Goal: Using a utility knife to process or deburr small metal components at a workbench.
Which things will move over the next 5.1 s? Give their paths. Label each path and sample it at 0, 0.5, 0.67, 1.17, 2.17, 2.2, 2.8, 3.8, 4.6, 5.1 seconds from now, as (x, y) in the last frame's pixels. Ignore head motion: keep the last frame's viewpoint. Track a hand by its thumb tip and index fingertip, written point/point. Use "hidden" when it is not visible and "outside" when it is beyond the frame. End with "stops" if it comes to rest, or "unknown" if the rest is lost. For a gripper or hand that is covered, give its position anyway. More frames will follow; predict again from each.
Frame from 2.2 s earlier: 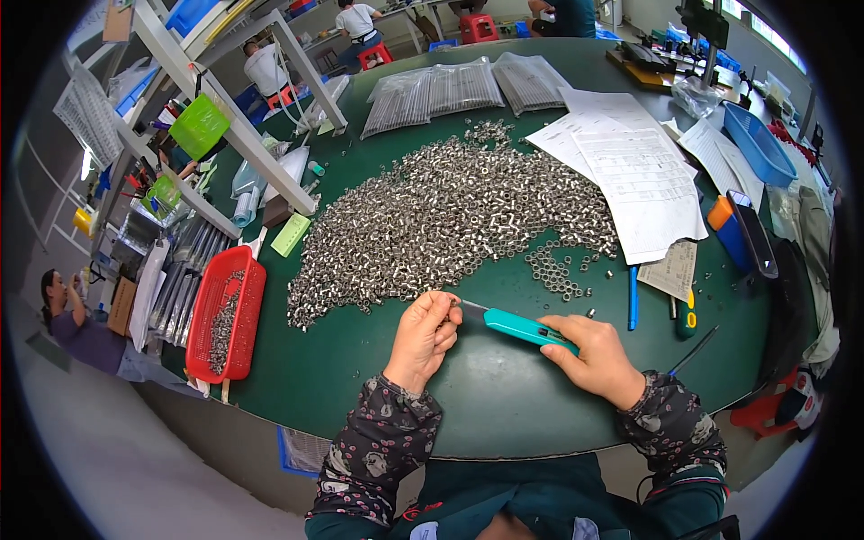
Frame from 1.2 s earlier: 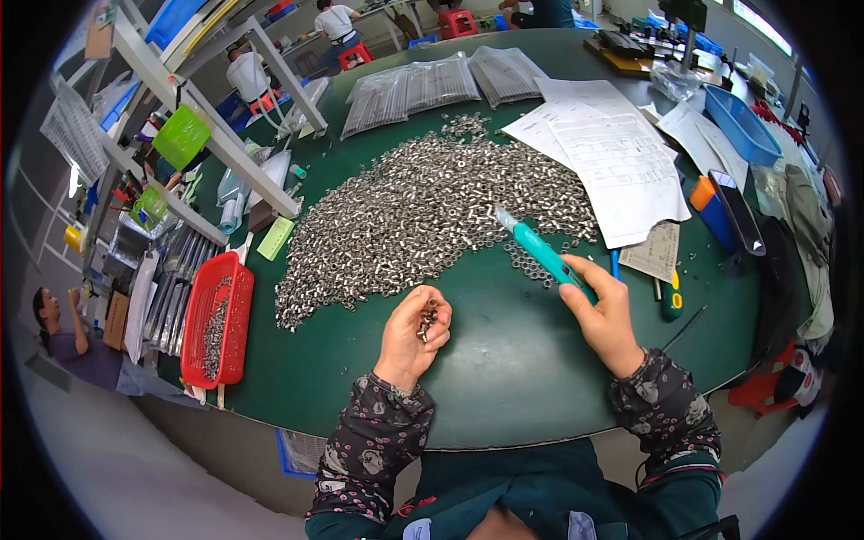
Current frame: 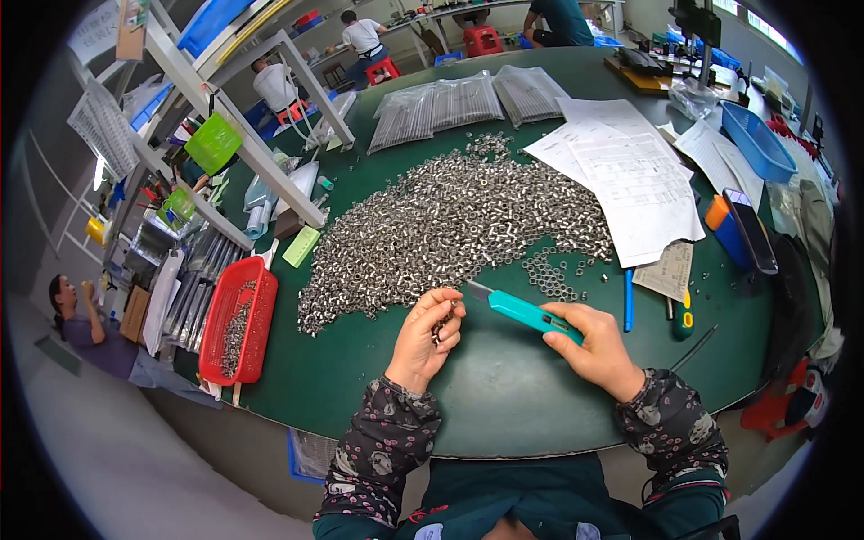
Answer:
teal utility knife: (527, 313) (520, 329) (520, 331) (522, 322) (522, 329) (522, 328) (525, 321) (520, 332) (519, 329) (526, 314)
left hand: (446, 301)/(455, 294) (449, 302)/(457, 298) (452, 304)/(460, 301) (441, 297)/(452, 299) (454, 306)/(463, 305) (454, 306)/(464, 305) (446, 303)/(455, 291) (455, 309)/(464, 301) (456, 306)/(466, 307) (450, 304)/(466, 313)
right hand: (547, 338)/(548, 309) (542, 349)/(538, 325) (543, 350)/(539, 329) (548, 343)/(549, 312) (545, 349)/(542, 322) (546, 348)/(543, 321) (548, 341)/(549, 313) (544, 349)/(538, 329) (545, 348)/(544, 320) (552, 337)/(552, 305)

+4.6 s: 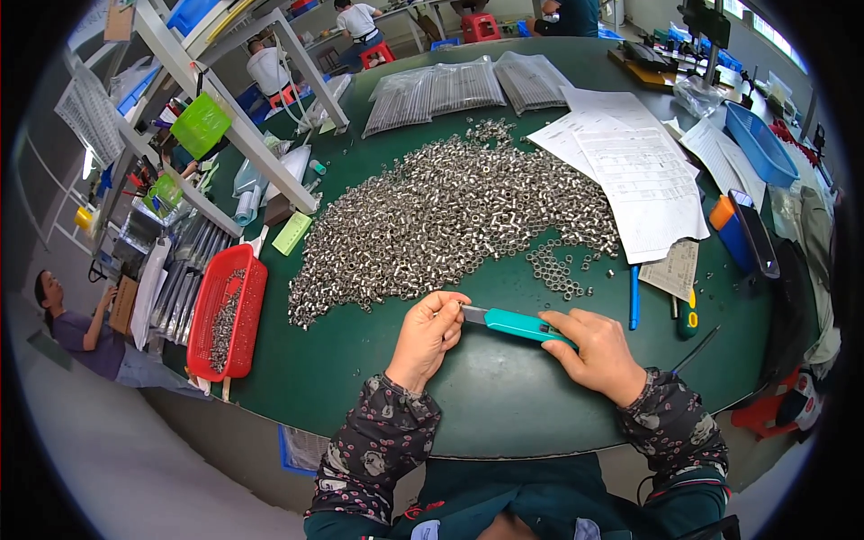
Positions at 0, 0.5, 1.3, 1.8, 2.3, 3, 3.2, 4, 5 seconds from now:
teal utility knife: (522, 325) (531, 310) (523, 325) (522, 329) (527, 322) (524, 325) (524, 327) (528, 313) (540, 302)
right hand: (549, 346)/(548, 317) (557, 335)/(558, 302) (549, 346)/(548, 317) (549, 349)/(545, 323) (551, 342)/(550, 315) (549, 346)/(546, 319) (548, 347)/(545, 321) (554, 338)/(556, 308) (560, 331)/(562, 300)

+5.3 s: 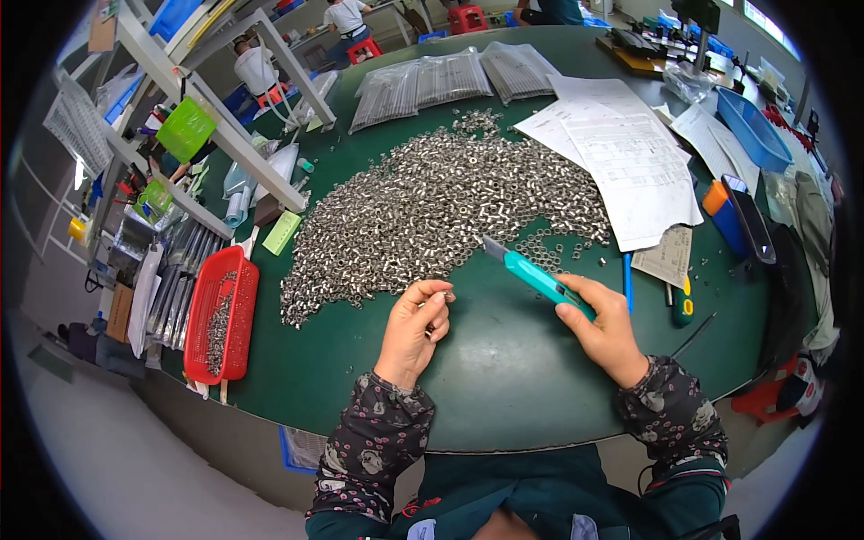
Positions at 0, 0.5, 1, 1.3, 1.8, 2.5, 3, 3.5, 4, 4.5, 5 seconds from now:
teal utility knife: (539, 279) (568, 230) (553, 254) (512, 307) (509, 320) (508, 319) (508, 319) (512, 312) (516, 304) (522, 292) (520, 303)
left hand: (436, 296)/(442, 289) (543, 294)/(532, 289) (507, 282)/(503, 283) (432, 290)/(440, 284) (434, 292)/(445, 290) (436, 292)/(447, 299) (437, 293)/(447, 302) (434, 292)/(441, 308) (430, 289)/(439, 315) (425, 288)/(441, 304) (430, 292)/(444, 282)
right hand: (558, 307)/(558, 280) (584, 270)/(581, 250) (567, 286)/(568, 261) (539, 328)/(536, 302) (534, 338)/(528, 316) (535, 339)/(531, 314) (536, 338)/(534, 310) unknown

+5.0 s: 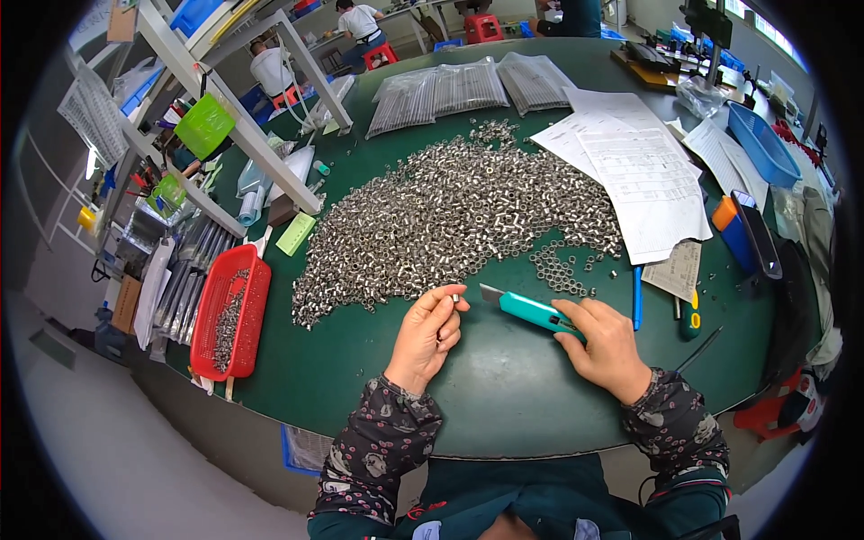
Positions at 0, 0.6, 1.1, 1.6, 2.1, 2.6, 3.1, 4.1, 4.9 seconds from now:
teal utility knife: (535, 312) (530, 319) (526, 325) (525, 327) (525, 333) (527, 318) (522, 336) (521, 322) (524, 324)
right hand: (564, 335)/(562, 305) (559, 343)/(556, 311) (553, 348)/(549, 318) (553, 350)/(547, 322) (552, 352)/(545, 330) (551, 354)/(551, 323) (548, 357)/(544, 336) (552, 352)/(551, 320) (551, 351)/(551, 320)

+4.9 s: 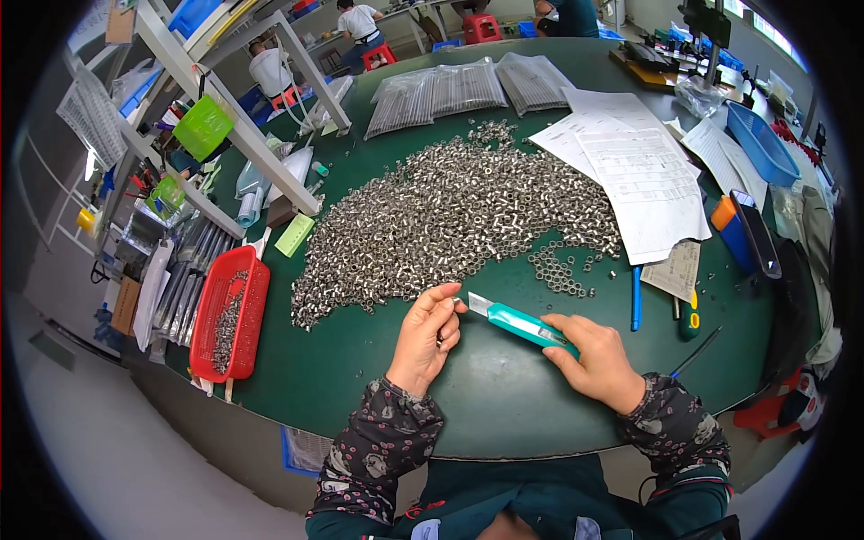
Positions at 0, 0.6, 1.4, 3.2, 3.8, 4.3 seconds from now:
teal utility knife: (522, 325) (522, 332) (519, 328) (533, 312) stops

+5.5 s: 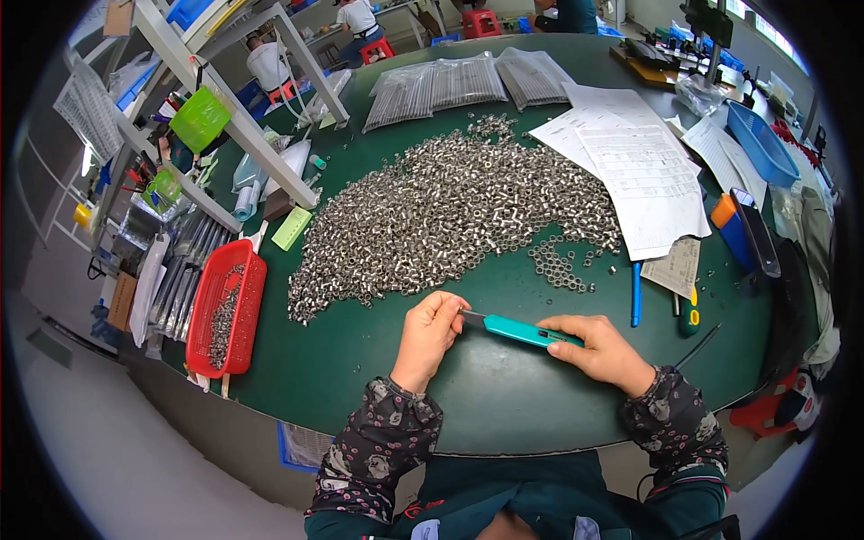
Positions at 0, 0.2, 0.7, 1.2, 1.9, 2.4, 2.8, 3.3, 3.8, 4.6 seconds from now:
teal utility knife: (522, 332) (519, 325) (608, 222) (599, 230) (524, 320) (520, 330) (520, 330) (528, 314) (536, 296) (528, 321)
left hand: (455, 297)/(467, 307) (449, 296)/(463, 308) (527, 291)/(533, 298) (583, 293)/(579, 280) (443, 296)/(450, 288) (450, 299)/(459, 296) (451, 299)/(460, 308) (438, 291)/(455, 305) (441, 297)/(455, 288) (446, 302)/(455, 294)
right hand: (551, 351)/(540, 329) (551, 350)/(545, 321) (617, 270)/(616, 245) (609, 272)/(609, 245) (550, 343)/(547, 314) (548, 351)/(540, 327) (551, 350)/(545, 325) (555, 338)/(554, 307) (571, 324)/(564, 296) (556, 344)/(553, 313)

